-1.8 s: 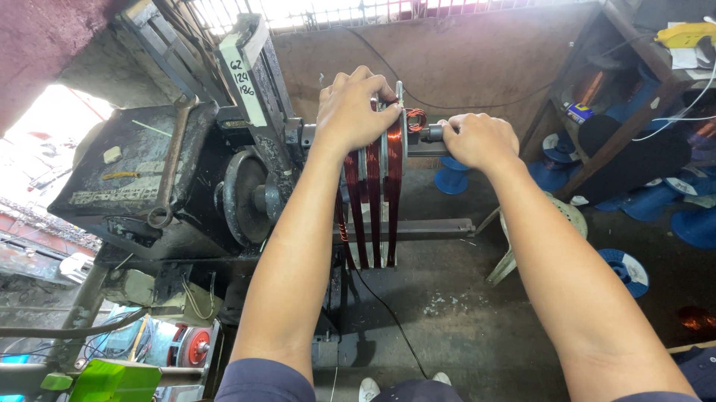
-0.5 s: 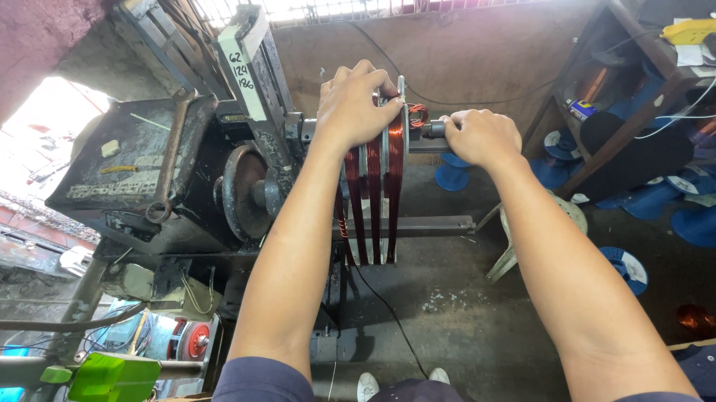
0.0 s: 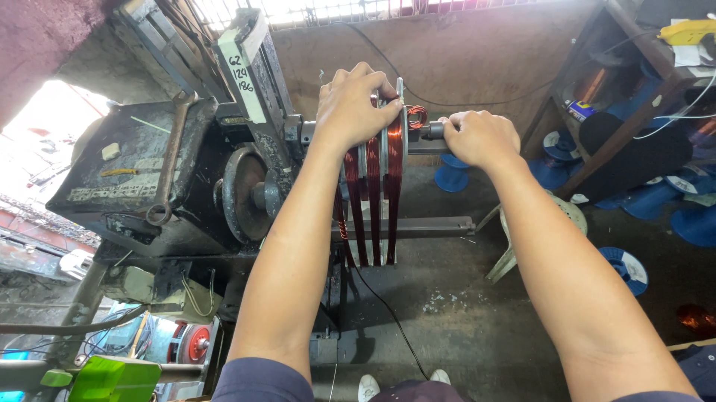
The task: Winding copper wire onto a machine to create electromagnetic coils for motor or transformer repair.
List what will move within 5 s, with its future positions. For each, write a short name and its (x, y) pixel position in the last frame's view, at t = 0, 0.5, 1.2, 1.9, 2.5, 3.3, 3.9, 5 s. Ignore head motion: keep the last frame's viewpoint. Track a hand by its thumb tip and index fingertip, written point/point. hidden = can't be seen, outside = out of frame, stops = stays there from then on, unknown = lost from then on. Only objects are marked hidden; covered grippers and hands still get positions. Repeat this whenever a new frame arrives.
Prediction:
left hand: (401, 102)/(394, 105) (398, 103)/(394, 105) (397, 102)/(392, 104) (399, 100)/(392, 105) (399, 100)/(392, 104) (400, 101)/(390, 101) (407, 118)/(400, 109) outside
right hand: (446, 119)/(447, 131) (445, 118)/(447, 132) (445, 117)/(446, 132) (445, 118)/(446, 130) (445, 118)/(446, 129) (451, 130)/(455, 132) (580, 368)/(577, 358) outside

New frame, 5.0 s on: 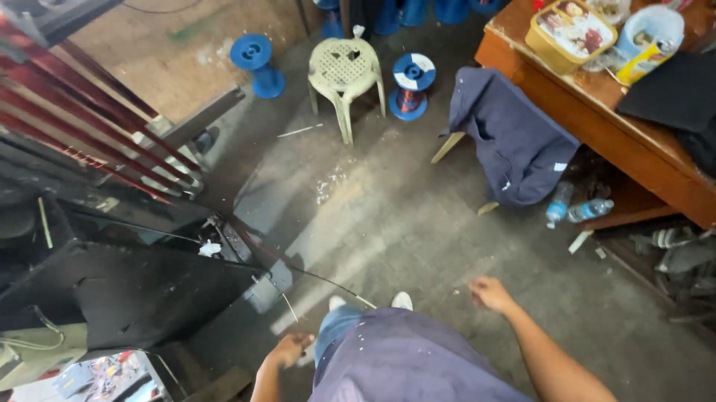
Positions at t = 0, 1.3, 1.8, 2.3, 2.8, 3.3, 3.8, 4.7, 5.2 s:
loose length of copper wire: (319, 278) (319, 278) (319, 278) (250, 244) (241, 248) (255, 257) (246, 265) (279, 282) (272, 276)
winding frame with copper coils: (89, 117) (113, 81) (101, 104) (67, 107) (57, 90) (56, 94) (70, 102) stops
left hand: (314, 331)/(313, 333) (154, 200)/(120, 214) (133, 222)/(113, 226) (80, 170)/(72, 168) (103, 168)/(124, 169) (117, 170)/(129, 181) (136, 183)/(130, 173) (202, 227)/(208, 226) (200, 226)/(210, 222)

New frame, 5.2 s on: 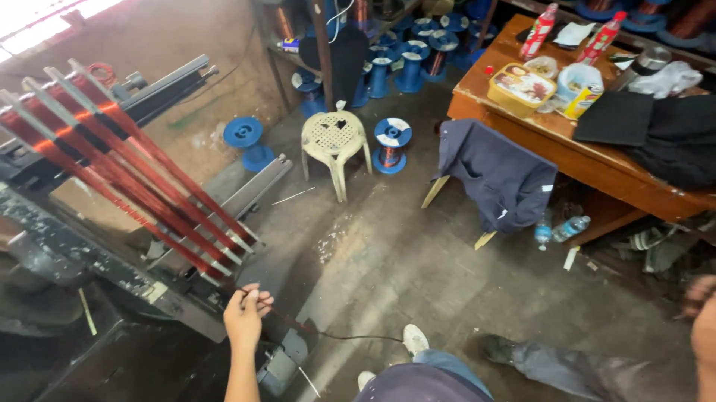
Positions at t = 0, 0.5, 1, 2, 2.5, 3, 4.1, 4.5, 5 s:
cutting pliers: hidden (521, 258) (500, 208) (469, 119) (342, 217) (288, 262) (272, 277) stops
loose length of copper wire: (324, 334) (330, 323) hidden hidden hidden (272, 325) (291, 320) (293, 322) (293, 329)
left hand: (251, 293)/(259, 287) (262, 297)/(225, 281) (469, 224)/(470, 209) (466, 158)/(465, 165) (246, 289)/(245, 286) (239, 300)/(246, 292) (260, 298)/(267, 295) stops
right hand: (705, 283)/(692, 296) (517, 266)/(522, 246) (512, 209)/(505, 215) (486, 110)/(481, 140) (353, 236)/(343, 232) (310, 258)/(291, 259) (295, 265)/(277, 267) (290, 274)/(288, 268) (291, 278)/(289, 275)

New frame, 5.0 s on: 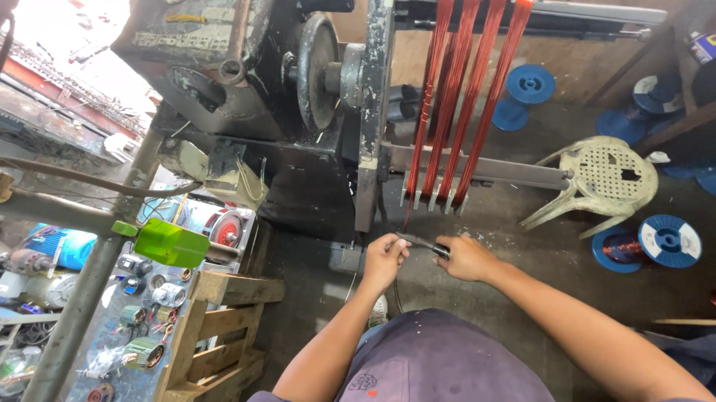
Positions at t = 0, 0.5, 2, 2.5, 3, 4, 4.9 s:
cutting pliers: (428, 245) (431, 244) hidden hidden hidden (224, 255) (166, 264)
loose length of copper wire: (396, 285) (398, 286) hidden hidden (236, 386) (149, 263) (151, 255)
left hand: (402, 243)/(411, 245) (403, 243)/(411, 245) (287, 394)/(290, 381) unknown

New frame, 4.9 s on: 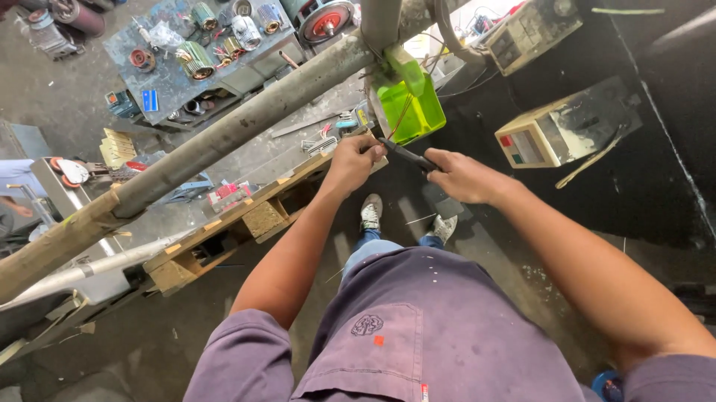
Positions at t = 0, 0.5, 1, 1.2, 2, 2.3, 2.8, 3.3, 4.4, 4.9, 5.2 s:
cutting pliers: (412, 157) (406, 162) (407, 166) (414, 165) (434, 146) (481, 109) (472, 146) (423, 172) (417, 177) (431, 146) (455, 131)
loose length of copper wire: (397, 123) (402, 122) (388, 139) (393, 146) (409, 175) (415, 166) (395, 134) (402, 128) (382, 148) (405, 167) (412, 159)
left hand: (381, 146)/(385, 145) (382, 149)/(385, 149) (381, 148)/(381, 149) (390, 145)/(394, 144) (411, 175)/(397, 168) (380, 196)/(388, 195) (369, 169)/(374, 168) (382, 155)/(389, 152) (374, 152)/(381, 150) (399, 170)/(397, 166) (393, 176)/(397, 174)
right hand: (429, 177)/(429, 178) (409, 196)/(418, 188) (407, 197)/(410, 194) (410, 180)/(406, 174) (417, 171)/(424, 144) (450, 130)/(466, 101) (456, 167)/(465, 149) (422, 188)/(421, 188) (402, 195)/(411, 195) (408, 171)/(415, 151) (423, 149)/(433, 129)

